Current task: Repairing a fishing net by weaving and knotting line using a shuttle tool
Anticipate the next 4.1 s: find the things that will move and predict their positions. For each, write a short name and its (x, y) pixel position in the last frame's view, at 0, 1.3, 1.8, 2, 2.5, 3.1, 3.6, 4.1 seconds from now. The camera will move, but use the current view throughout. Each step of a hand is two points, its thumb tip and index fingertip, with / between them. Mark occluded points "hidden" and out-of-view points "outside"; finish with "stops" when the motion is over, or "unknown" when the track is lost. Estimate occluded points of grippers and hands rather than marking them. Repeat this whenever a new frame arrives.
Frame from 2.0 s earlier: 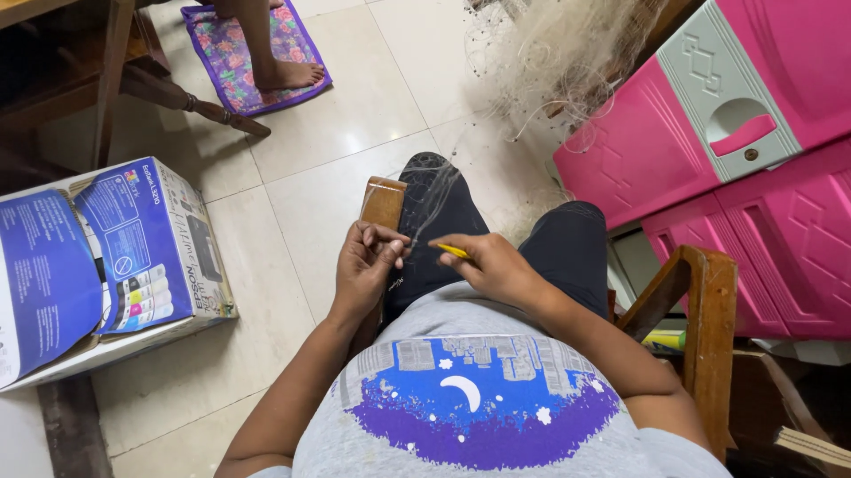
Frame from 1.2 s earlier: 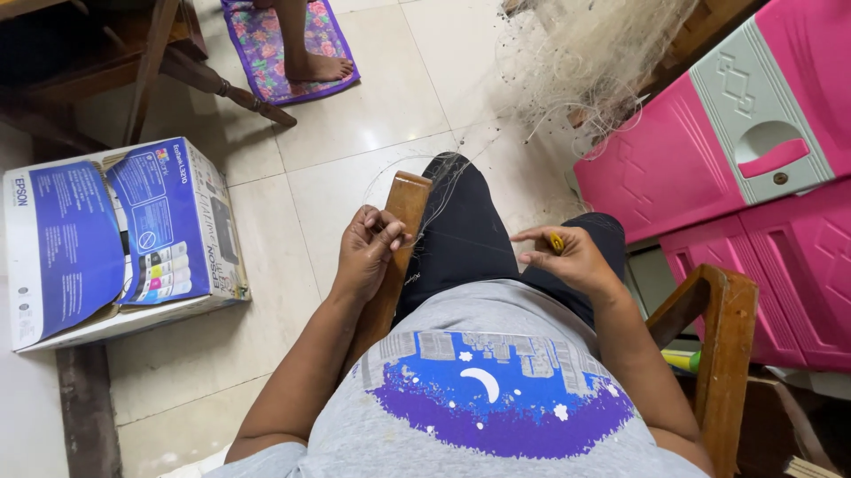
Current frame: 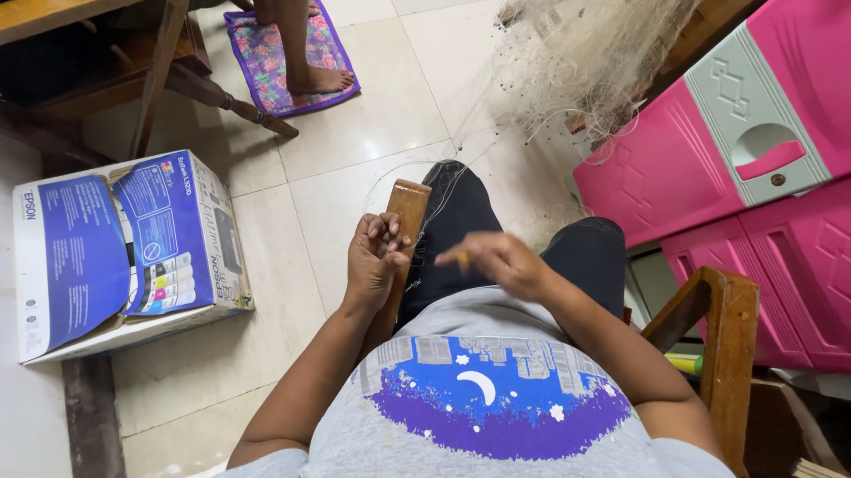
yellow netting shuttle: (463, 259) (449, 248) (527, 229) (510, 256) (508, 251) (482, 277) (471, 256) (440, 241)
translucent nylon fishing net: (577, 73) (564, 81) stops
left hand: (412, 250)/(373, 234) (394, 275)/(398, 248) (428, 262)/(391, 250) (433, 266)/(399, 254) (430, 260)/(397, 254) (431, 250)/(429, 248) (409, 234)/(407, 237) (419, 240)/(417, 241)
right hand: (471, 246)/(440, 259) (447, 242)/(447, 243) (526, 235)/(521, 223) (500, 256)/(491, 233) (494, 240)/(491, 236) (478, 273)/(454, 249) (492, 242)/(471, 247) (453, 236)/(446, 236)

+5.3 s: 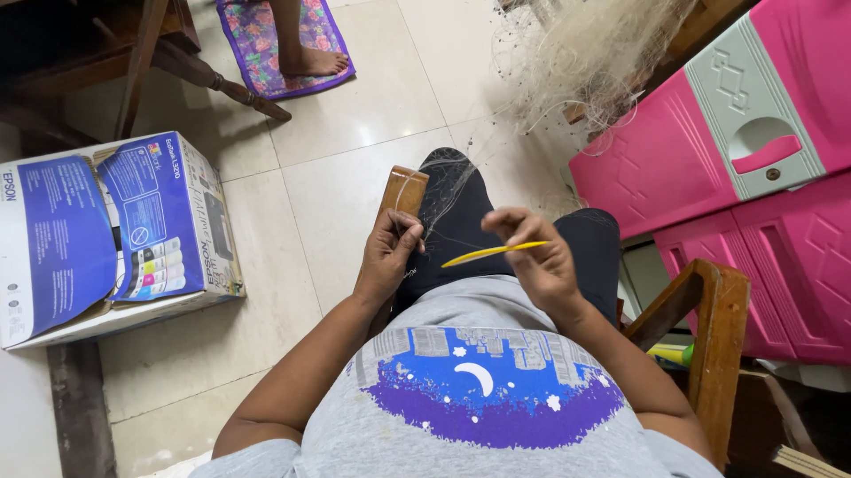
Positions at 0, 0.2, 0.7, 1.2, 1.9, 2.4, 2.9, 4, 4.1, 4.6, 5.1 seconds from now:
yellow netting shuttle: (495, 251) (519, 231) (529, 282) (542, 289) (528, 290) (531, 287) (531, 286) (492, 237) (476, 218) (465, 188) (456, 186)
translucent nylon fishing net: (572, 69) (573, 69) (572, 68) (583, 56) (580, 55) stops
left hand: (416, 226)/(412, 226) (414, 225)/(410, 226) (411, 222)/(406, 222) (429, 225)/(422, 218) (416, 218)/(401, 208) (397, 234)/(416, 221) (370, 216)/(374, 244) (351, 234)/(355, 254) (350, 235)/(354, 253) (343, 238)/(351, 253) (354, 240)/(359, 250)
right hand: (505, 250)/(512, 249) (519, 241)/(510, 234) (519, 288)/(508, 272) (516, 282)/(506, 277) (508, 287)/(499, 283) (510, 282)/(499, 278) (510, 279)/(496, 274) (499, 246)/(473, 216) (491, 228)/(465, 200) (438, 190)/(429, 190) (426, 204)/(428, 210)

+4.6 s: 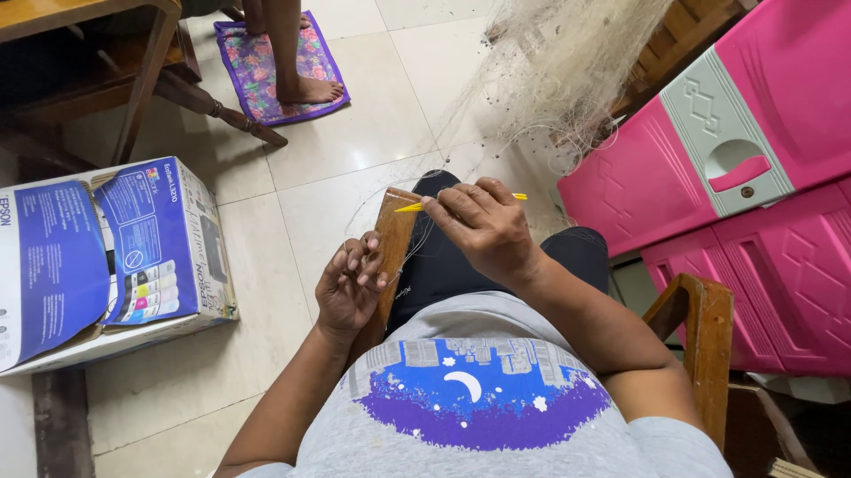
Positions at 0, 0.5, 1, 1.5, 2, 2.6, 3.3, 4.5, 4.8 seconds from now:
yellow netting shuttle: (459, 202) (450, 200) (446, 205) (446, 208) (441, 228) (474, 264) (455, 324) (425, 261) (454, 267)
left hand: (342, 253)/(349, 268) (353, 255)/(357, 264) (369, 255)/(369, 261) (360, 246)/(364, 254) (382, 255)/(376, 259) (370, 246)/(356, 259) (415, 261)/(375, 268) (424, 252)/(385, 262) (417, 245)/(378, 260)
right hand: (433, 204)/(425, 204) (422, 218)/(424, 223) (425, 226)/(426, 228) (429, 229)/(419, 238) (427, 248)/(427, 248) (460, 276)/(456, 246) (442, 318)/(412, 309) (432, 256)/(434, 251) (454, 277)/(457, 272)

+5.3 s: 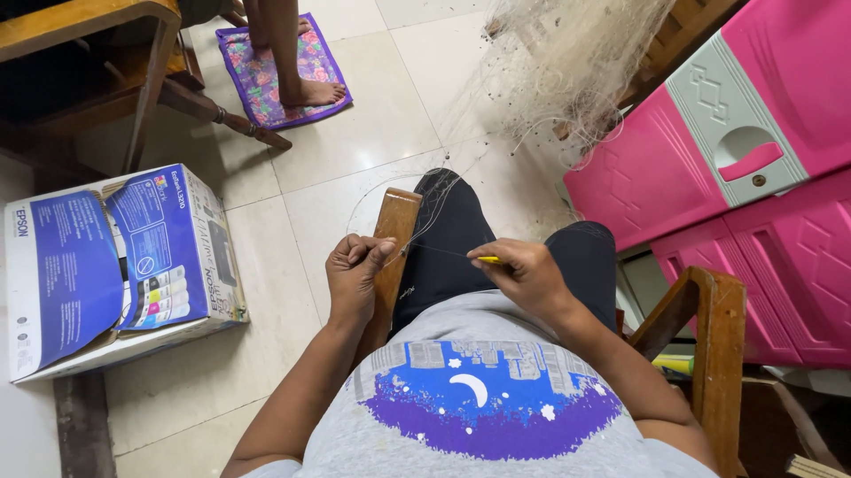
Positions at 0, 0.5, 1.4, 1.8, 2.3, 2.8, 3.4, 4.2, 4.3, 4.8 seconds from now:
yellow netting shuttle: (489, 259) (502, 248) (511, 277) (481, 325) (450, 324) (480, 302) (548, 232) (498, 245) (489, 248) (484, 255)
translucent nylon fishing net: (561, 77) (561, 76) (568, 77) (574, 80) (579, 88) (562, 87) (563, 88) (567, 92) stops
left hand: (394, 241)/(355, 263) (390, 238)/(352, 260) (393, 234)/(370, 239) (426, 241)/(408, 237) (433, 249)/(417, 245) (405, 242)/(391, 234) (417, 246)/(425, 236) (435, 260)/(440, 257) stops
right hand: (476, 262)/(471, 258) (489, 246)/(481, 244) (497, 266)/(490, 269) (461, 328)/(464, 329) (453, 332)/(447, 334) (481, 315)/(483, 316) (523, 237)/(520, 233) (472, 251)/(463, 246) (454, 254)/(451, 249) (453, 250)/(448, 255)

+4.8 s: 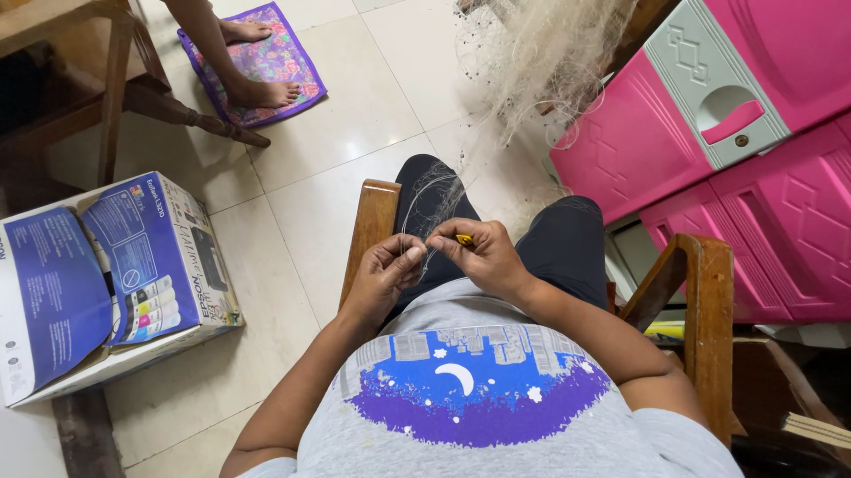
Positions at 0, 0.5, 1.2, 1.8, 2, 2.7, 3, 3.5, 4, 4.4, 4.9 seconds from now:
yellow netting shuttle: (464, 239) (550, 208) (458, 249) (431, 239) (414, 252) (451, 246) (455, 267) (469, 283) (433, 249) (421, 240) (428, 236)
left hand: (419, 249)/(425, 248) (404, 245)/(407, 235) (398, 222)/(401, 230) (410, 225)/(414, 234) (422, 233)/(419, 237) (376, 201)/(373, 206) (367, 196)/(369, 205) (379, 200)/(378, 202) (404, 235)/(396, 208) (406, 241)/(406, 222) (414, 243)/(417, 228)
right hand: (432, 237)/(427, 243) (513, 198)/(508, 211) (470, 237)/(453, 247) (431, 238)/(440, 233) (422, 249)/(420, 241) (453, 255)/(444, 242) (452, 277)/(435, 263) (456, 284)/(446, 285) (441, 254)/(416, 248) (427, 233)/(416, 235) (417, 254)/(418, 252)

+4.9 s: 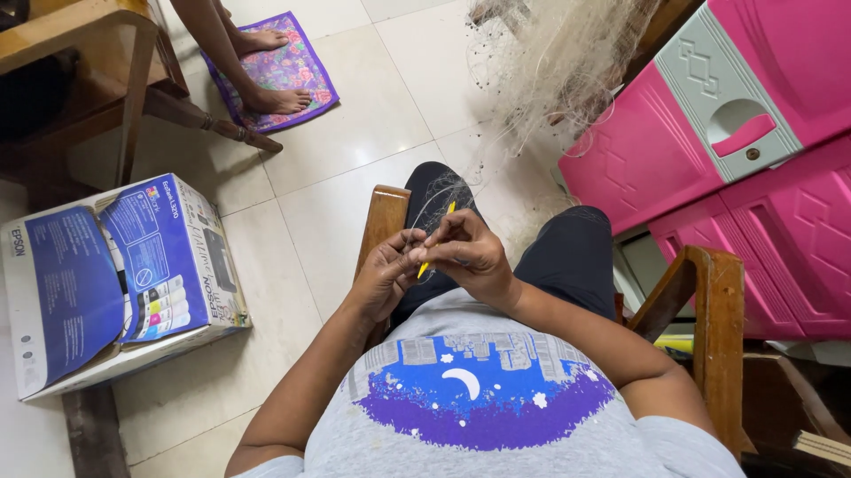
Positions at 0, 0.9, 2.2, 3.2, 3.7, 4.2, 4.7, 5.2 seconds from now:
yellow netting shuttle: (436, 242) (518, 257) (525, 209) (525, 227) (520, 232) (508, 236) (510, 237) (573, 212)
translucent nylon fishing net: (551, 69) (547, 66) (577, 75) (578, 81) (576, 79) (582, 78) (580, 86) (570, 78)
left hand: (422, 249)/(425, 234) (394, 234)/(391, 220) (458, 229)/(449, 226) (497, 238)/(490, 221) (467, 223)/(473, 234) (455, 227)/(458, 238) (451, 231)/(455, 244) (433, 254)/(423, 265)
right hand: (425, 259)/(426, 257) (504, 270)/(498, 262) (533, 221)/(512, 204) (520, 230)/(520, 223) (514, 233)/(511, 232) (513, 243)/(507, 242) (504, 240)/(499, 241) (576, 221)/(566, 218)

